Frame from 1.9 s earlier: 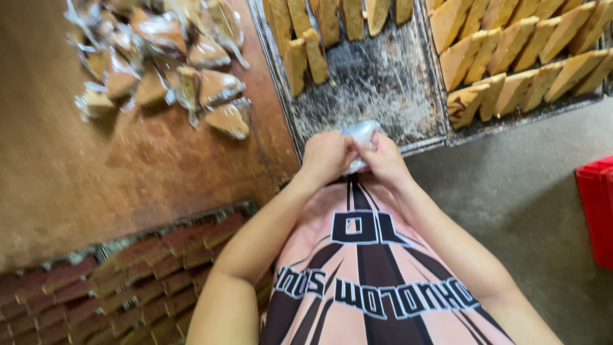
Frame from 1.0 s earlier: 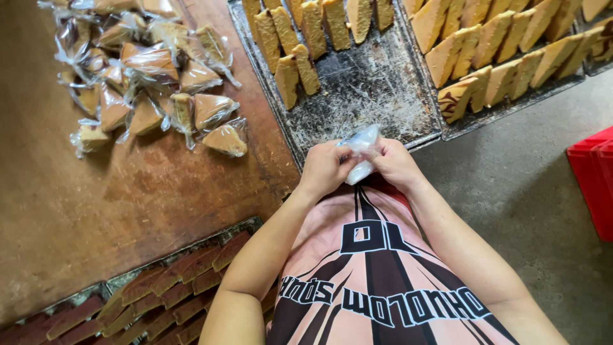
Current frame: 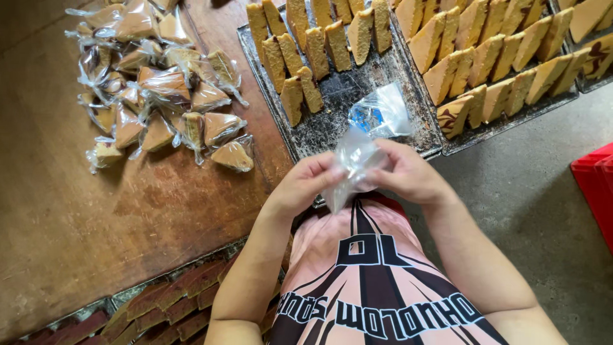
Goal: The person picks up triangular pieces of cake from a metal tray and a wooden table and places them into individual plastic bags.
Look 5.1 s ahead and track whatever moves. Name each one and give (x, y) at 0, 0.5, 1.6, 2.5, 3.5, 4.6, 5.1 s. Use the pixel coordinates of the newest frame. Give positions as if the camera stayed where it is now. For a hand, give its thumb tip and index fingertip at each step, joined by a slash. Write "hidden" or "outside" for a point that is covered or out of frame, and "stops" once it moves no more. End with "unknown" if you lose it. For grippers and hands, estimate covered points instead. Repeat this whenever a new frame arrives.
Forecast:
bunch of clear plastic bags: (351, 168) (352, 175) (333, 154) (293, 200) (273, 176) (306, 223) (279, 177)
triangular cake slice: (310, 89) (310, 89) (310, 89) (317, 84) (342, 177) (340, 198) (336, 178)
clear plastic bag: hidden hidden (332, 140) (306, 179) (342, 170) (347, 197) (337, 169)
left hand: (341, 170)/(355, 169) (362, 165)/(351, 166) (345, 155)/(327, 162) (291, 184)/(298, 162) (331, 177)/(325, 163) (336, 186)/(331, 183) (333, 163)/(336, 153)
right hand: (363, 175)/(354, 157) (357, 156)/(360, 156) (358, 135)/(357, 137) (304, 101)/(310, 91) (353, 164)/(372, 164) (366, 189)/(361, 187) (337, 147)/(333, 153)

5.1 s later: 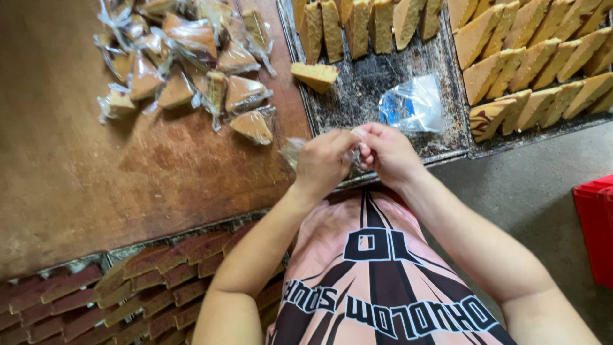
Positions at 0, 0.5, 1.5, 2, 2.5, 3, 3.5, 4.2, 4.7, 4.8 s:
bunch of clear plastic bags: (295, 153) (284, 174) (341, 156) (296, 195) (326, 176) (286, 164) (293, 200) (336, 196) (283, 162) (313, 203)
triangular cake slice: (354, 161) (343, 202) hidden hidden hidden hidden hidden hidden hidden hidden
triangular cake slice: (314, 76) (314, 76) (314, 76) (314, 76) (314, 76) (314, 76) (315, 94) (353, 151) (360, 178) (364, 187)
clear plastic bag: (354, 153) (347, 203) hidden hidden hidden hidden hidden hidden hidden hidden
clear plastic bag: hidden hidden (353, 160) (357, 160) (337, 129) (312, 145) (314, 154) (358, 144) (361, 168) (365, 176)
left hand: (352, 146)/(357, 137) (338, 174)/(334, 172) (339, 138)/(324, 150) (315, 134)/(328, 134) (335, 144)/(321, 147) (287, 158)/(294, 136) (299, 164)/(308, 141) (351, 156)/(356, 118) (354, 177)/(344, 157) (352, 186)/(347, 176)
right hand: (358, 132)/(353, 137) (329, 165)/(327, 175) (352, 135)/(348, 141) (367, 126)/(367, 122) (345, 132)/(340, 133) (331, 142)/(314, 113) (323, 95)/(329, 77) (360, 163)/(362, 139) (376, 164)/(392, 168) (377, 172)/(398, 174)

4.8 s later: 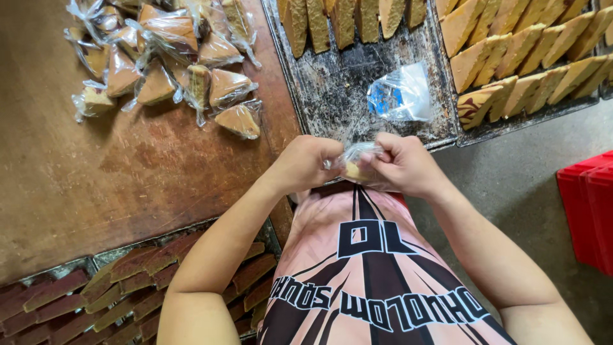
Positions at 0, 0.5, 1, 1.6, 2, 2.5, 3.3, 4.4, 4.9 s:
bunch of clear plastic bags: (305, 190) (284, 155) (326, 195) (313, 192) (319, 194) (298, 168) (278, 178) (311, 176) (284, 133)
triangular cake slice: (356, 170) (359, 85) (367, 178) (343, 178) (338, 169) (331, 158) outside hidden hidden
clear plastic bag: (356, 162) (354, 90) (362, 181) (343, 176) (339, 155) (337, 163) outside hidden hidden
clear plastic bag: hidden hidden hidden hidden hidden hidden hidden (357, 141) (327, 119)
left hand: (344, 172)/(339, 162) (352, 146)/(346, 143) (338, 156)/(340, 166) (339, 161)/(339, 122) (351, 162)/(344, 147) (317, 136)/(304, 116) (278, 154)/(267, 128) (340, 163)/(338, 161) (299, 120)/(288, 129)
right hand: (368, 157)/(389, 159) (382, 146)/(375, 141) (376, 154)/(368, 157) (342, 149)/(343, 146) (340, 144)/(346, 142) (336, 131)/(335, 142) (286, 122)/(282, 95) (363, 123)/(360, 114) (337, 145)/(331, 131)

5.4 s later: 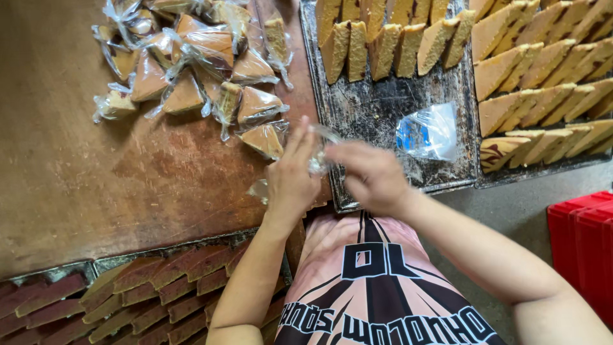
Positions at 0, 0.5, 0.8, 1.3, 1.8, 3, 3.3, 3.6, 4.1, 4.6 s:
bunch of clear plastic bags: (263, 190) (265, 186) (297, 189) (331, 203) (289, 171) (353, 226) (361, 185) (356, 184) (298, 198) (334, 183)
triangular cake slice: (356, 52) (361, 60) (364, 63) (367, 161) (372, 191) (404, 205) (386, 212) (376, 213) (361, 215) hidden
marbled triangular cake slice: (335, 52) (331, 76) (345, 77) (378, 124) stops
clear plastic bag: (323, 150) (280, 173) (312, 177) (360, 160) (366, 183) (396, 202) (380, 205) (369, 181) (354, 210) hidden
left hand: (319, 158)/(313, 128) (265, 186)/(259, 153) (294, 187)/(299, 157) (351, 165)/(361, 136) (348, 182)/(338, 167) (384, 189)/(382, 187) (376, 192)/(385, 152) (365, 182)/(369, 175) (353, 201)/(345, 200) (334, 172)/(323, 161)
right hand: (351, 172)/(330, 156) (317, 48)/(333, 22) (350, 83)/(361, 75) (365, 174)/(371, 153) (378, 178)/(393, 180) (409, 214)/(406, 210) (375, 184)/(377, 182) (376, 176)/(370, 174) (342, 187)/(341, 195) (351, 174)/(347, 177)

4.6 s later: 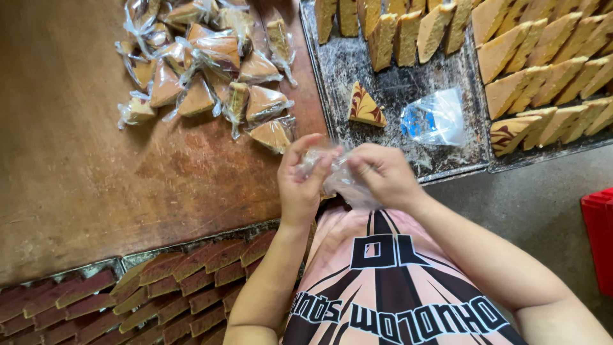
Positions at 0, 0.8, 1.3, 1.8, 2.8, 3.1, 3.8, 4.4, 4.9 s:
bunch of clear plastic bags: (330, 172) (344, 193) (343, 183) (298, 195) (336, 206) (297, 167) (368, 229) (349, 205) (312, 171)
marbled triangular cake slice: (365, 107) (365, 107) (365, 107) (360, 111) (366, 169) (383, 189) (441, 223) (401, 187) (372, 181)
clear plastic bag: (351, 184) (385, 142) (355, 157) (318, 166) (360, 154) (374, 178) (420, 224) (382, 184) (370, 172)
left hand: (327, 161)/(316, 150) (365, 168)/(355, 171) (341, 188)/(351, 182) (297, 171)/(305, 145) (354, 170)/(374, 135) (364, 185)/(359, 166) (385, 195)/(382, 204) (373, 177)/(371, 173) (366, 164)/(373, 155)
right hand: (348, 163)/(346, 166) (370, 172)/(369, 154) (363, 153)/(361, 137) (356, 131)/(375, 107) (370, 185)/(369, 161) (391, 172)/(402, 174) (410, 183)/(399, 186) (399, 186)/(396, 184) (370, 156)/(366, 161)

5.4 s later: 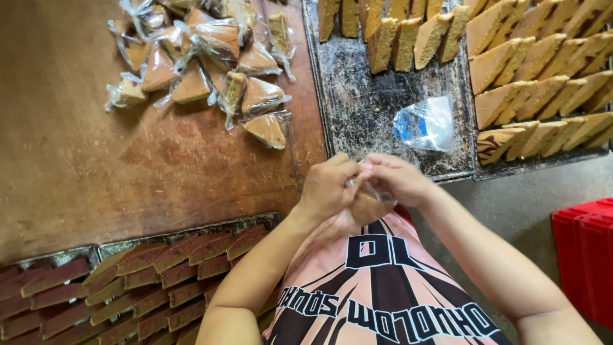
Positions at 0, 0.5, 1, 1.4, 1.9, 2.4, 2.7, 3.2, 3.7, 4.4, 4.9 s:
bunch of clear plastic bags: (340, 218) (311, 159) (346, 170) (344, 189) (348, 190) (359, 190) (365, 185) (317, 182) (316, 178) (333, 203) (303, 200)
triangular cake slice: (381, 45) (381, 45) (381, 45) (381, 45) (381, 45) (381, 45) (381, 45) (381, 45) (370, 46) (374, 162) (383, 198)
clear plastic bag: hidden (339, 161) (365, 146) (376, 166) (376, 148) (386, 165) (377, 122) (340, 141) (335, 142) (360, 160) (369, 180)
left hand: (366, 176)/(364, 170) (292, 150)/(290, 135) (327, 132)/(316, 145) (358, 161)/(359, 147) (342, 159)/(326, 173) (365, 159)/(354, 160) (366, 151)/(349, 151) (315, 158)/(327, 143) (312, 151)/(324, 121) (350, 173)/(374, 138) (342, 190)/(362, 155)
right hand: (363, 173)/(361, 180) (335, 154)/(342, 141) (399, 130)/(401, 135) (400, 146)/(397, 141) (395, 137)/(386, 145) (392, 157)/(390, 159) (379, 145)/(375, 139) (346, 130)/(341, 97) (374, 64)/(383, 55) (363, 179)/(368, 145) (380, 168)/(393, 166)

